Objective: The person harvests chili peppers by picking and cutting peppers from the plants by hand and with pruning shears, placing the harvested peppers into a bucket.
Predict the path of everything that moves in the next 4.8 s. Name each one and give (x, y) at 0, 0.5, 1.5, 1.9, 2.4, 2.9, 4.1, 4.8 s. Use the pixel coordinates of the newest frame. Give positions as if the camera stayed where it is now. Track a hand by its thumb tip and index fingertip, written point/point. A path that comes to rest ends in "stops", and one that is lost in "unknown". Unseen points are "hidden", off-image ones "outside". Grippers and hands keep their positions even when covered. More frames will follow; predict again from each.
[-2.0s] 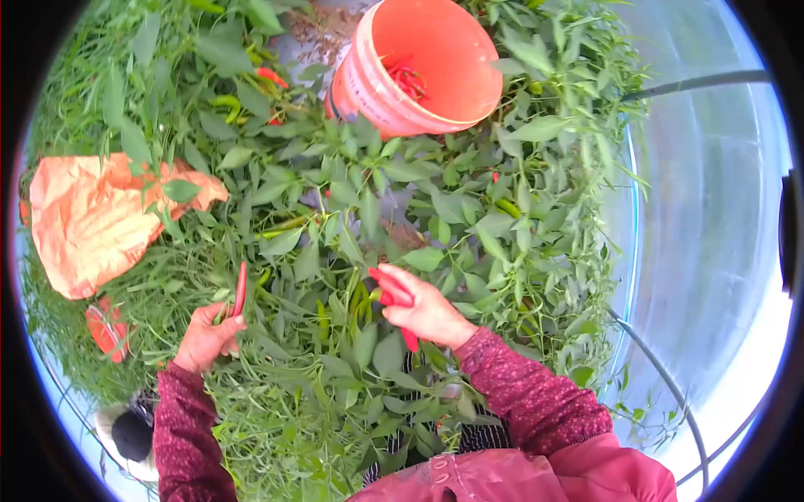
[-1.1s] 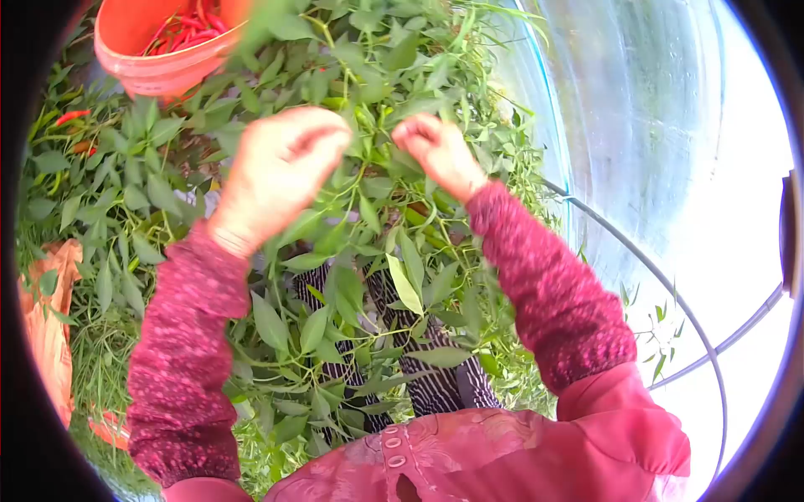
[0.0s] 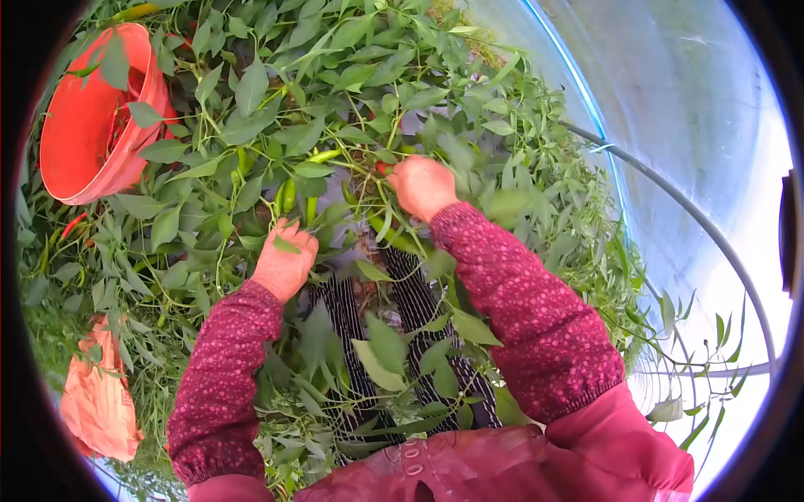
bunch of red and red-green chili peppers: (384, 169) (400, 175) hidden hidden (340, 259) (333, 259) hidden (402, 193)
left hand: (305, 254)/(309, 245) (308, 226)/(308, 215) (286, 135)/(289, 128) (289, 142)/(286, 137) (279, 178)/(284, 165) (285, 180)/(274, 176) (283, 169)/(278, 175) (394, 206)/(385, 204)
right hand: (396, 181)/(403, 182) (412, 185)/(413, 182) (320, 193)/(325, 158) (324, 214)/(320, 200) (313, 211)/(313, 190) (298, 215)/(300, 207) (301, 180)/(300, 186) (414, 150)/(392, 151)

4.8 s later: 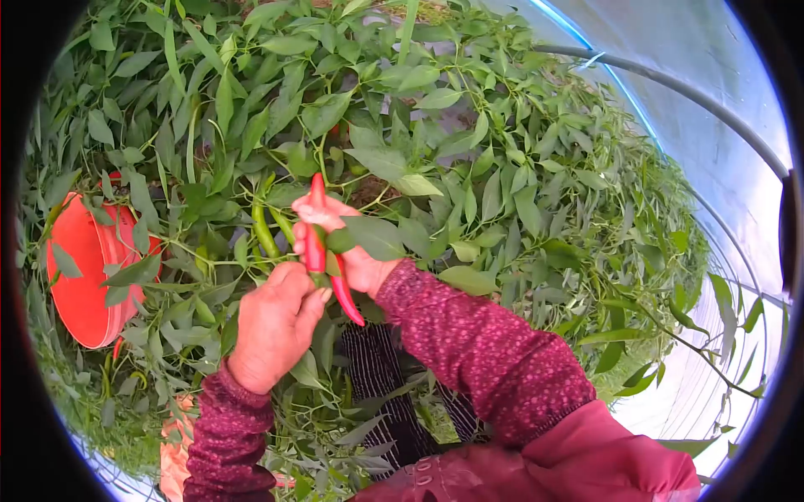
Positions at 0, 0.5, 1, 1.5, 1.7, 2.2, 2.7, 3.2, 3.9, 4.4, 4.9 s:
bunch of red and red-green chili peppers: (325, 248) (407, 159) (382, 176) (341, 112) (348, 111) (359, 167) (348, 145) (324, 151) (418, 122) (328, 199) (189, 377)
left hand: (307, 281)/(298, 281) (317, 148)/(295, 133) (284, 178)/(287, 172) (281, 185)/(286, 179) (278, 188)/(285, 185) (275, 199)/(283, 193) (289, 191)/(294, 184) (300, 186)/(298, 175) (299, 183)/(285, 163) (188, 262)/(173, 248) (156, 310)/(139, 301)
right hand: (315, 197)/(299, 206) (394, 131)/(393, 113) (381, 184)/(384, 182) (351, 114)/(355, 113) (349, 117)/(353, 110) (338, 127)/(338, 123) (337, 126)/(333, 116) (302, 156)/(301, 132) (407, 87)/(415, 76) (328, 168)/(330, 135) (179, 382)/(177, 347)

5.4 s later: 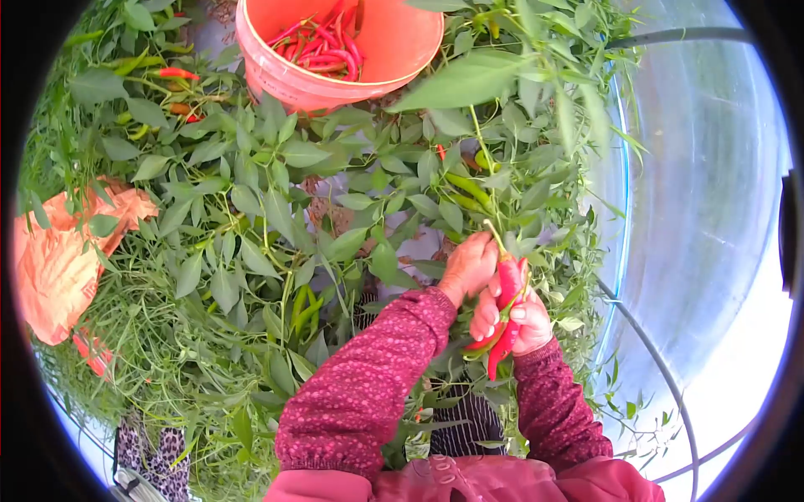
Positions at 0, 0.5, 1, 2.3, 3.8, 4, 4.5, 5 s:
orange plastic bucket: (337, 44) (337, 44) (337, 44) (342, 34) outside stops
bunch of red and red-green chili peppers: (504, 314) (479, 323) (366, 91) hidden hidden hidden hidden hidden
bunch of orange and red chili peppers: (177, 74) (177, 74) (177, 74) (177, 74) hidden (199, 64) (165, 98) (194, 150)
left hand: (492, 240)/(492, 231) (465, 258)/(457, 230) (358, 303)/(351, 283) (224, 261)/(220, 235) (187, 62)/(183, 55) (178, 75)/(180, 61) (147, 85)/(147, 78) (175, 134)/(176, 122)
right hand: (519, 310)/(495, 288) (498, 318)/(474, 290) (377, 20)/(362, 23) (401, 75)/(395, 79) (293, 6)/(289, 16) (289, 71)/(287, 77) (273, 92)/(268, 97) (248, 125)/(241, 126)

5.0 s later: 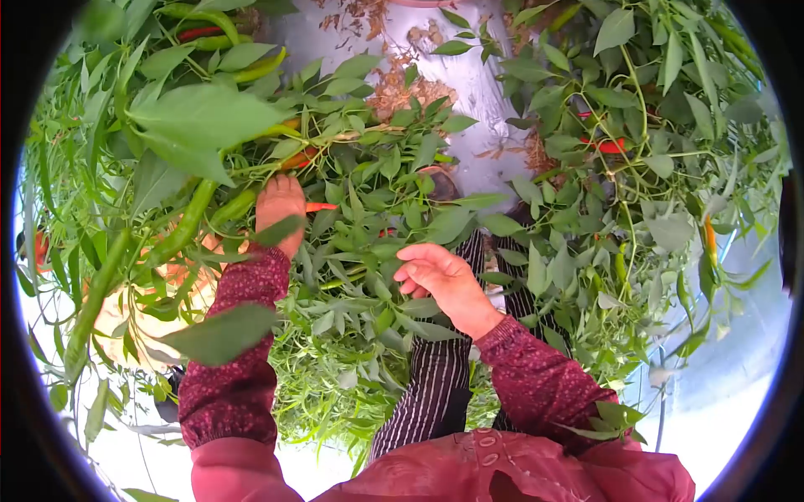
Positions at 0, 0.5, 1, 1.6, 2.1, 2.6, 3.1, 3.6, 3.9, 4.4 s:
bunch of orange and red chili peppers: (317, 207) (283, 167) (259, 165) (261, 162) (257, 175) (362, 243) (569, 283) (574, 241) (592, 227) (583, 198)
left hand: (290, 199)/(287, 181) (288, 166)/(284, 161) (281, 168)/(279, 166) (278, 162)/(280, 169) (280, 176)/(283, 179) (363, 240)/(364, 224) (576, 268)/(573, 261) (582, 204)/(585, 212) (605, 197)/(607, 204) (601, 199)/(602, 197)
right hand: (411, 269)/(399, 258) (409, 263)/(394, 251) (413, 255)/(397, 244) (416, 254)/(401, 241) (425, 238)/(410, 228) (570, 196)/(565, 180) (646, 158)/(644, 152) (650, 178)/(655, 167) (671, 207)/(682, 203) (657, 116)/(649, 111)

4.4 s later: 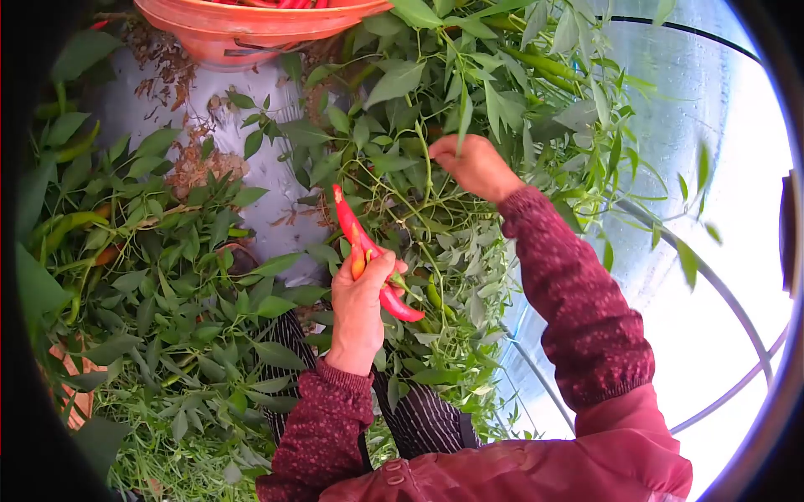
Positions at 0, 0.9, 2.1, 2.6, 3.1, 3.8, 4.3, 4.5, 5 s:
orange plastic bucket: (258, 25) (258, 25) (258, 25) (258, 25) (258, 25) (258, 25) (258, 25) (258, 25) outside
bunch of orange and red chili peppers: (371, 257) (372, 255) (401, 258) (402, 252) (395, 251) (385, 244) (343, 257) hidden hidden
left hand: (387, 255)/(389, 252) (392, 259)/(392, 256) (417, 259)/(412, 256) (419, 255)/(414, 252) (416, 253)/(407, 250) (409, 254)/(403, 249) (366, 257)/(364, 253) unknown
right hand: (444, 159)/(436, 156) (444, 169)/(444, 166) (476, 230)/(477, 224) (492, 209)/(490, 200) (432, 117)/(435, 114) (516, 171)/(516, 171) (494, 130)/(495, 110) outside outside

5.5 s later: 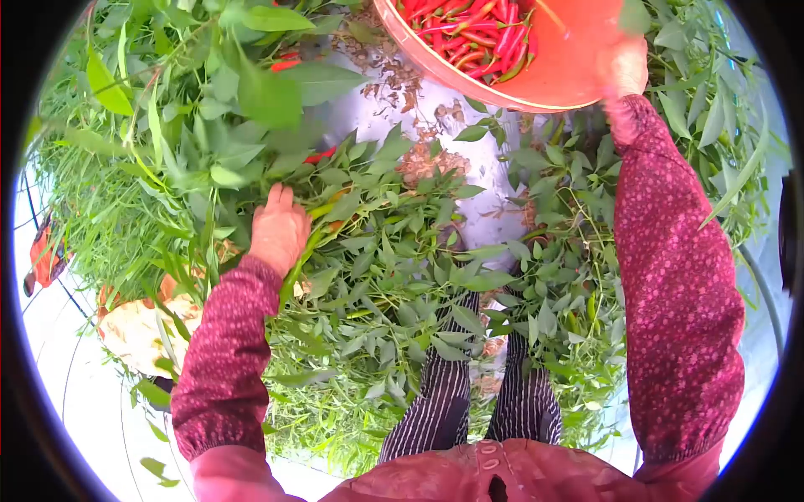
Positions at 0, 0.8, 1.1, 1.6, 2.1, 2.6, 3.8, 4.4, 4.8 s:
orange plastic bucket: (505, 40) (506, 40) (504, 42) (500, 29) (491, 22) (488, 12) (476, 32) (462, 29) (453, 37)
curved red chili pepper: (320, 156) (313, 160) (319, 157) (313, 142) (287, 131) (312, 87) outside hidden hidden
left hand: (308, 217)/(294, 215) (282, 179)/(278, 183) (298, 152)/(296, 151) (293, 153)/(290, 154) (275, 150)/(271, 152) (264, 92)/(271, 81) outside (286, 8)/(295, 15) (199, 95)/(214, 102)
right hand: (603, 39)/(621, 26) (609, 49)/(628, 27) (616, 47)/(625, 23) (628, 47)/(638, 15) (617, 36)/(627, 17) (601, 33)/(624, 19) (596, 53)/(604, 45) (583, 59)/(611, 31) (580, 64)/(605, 55)

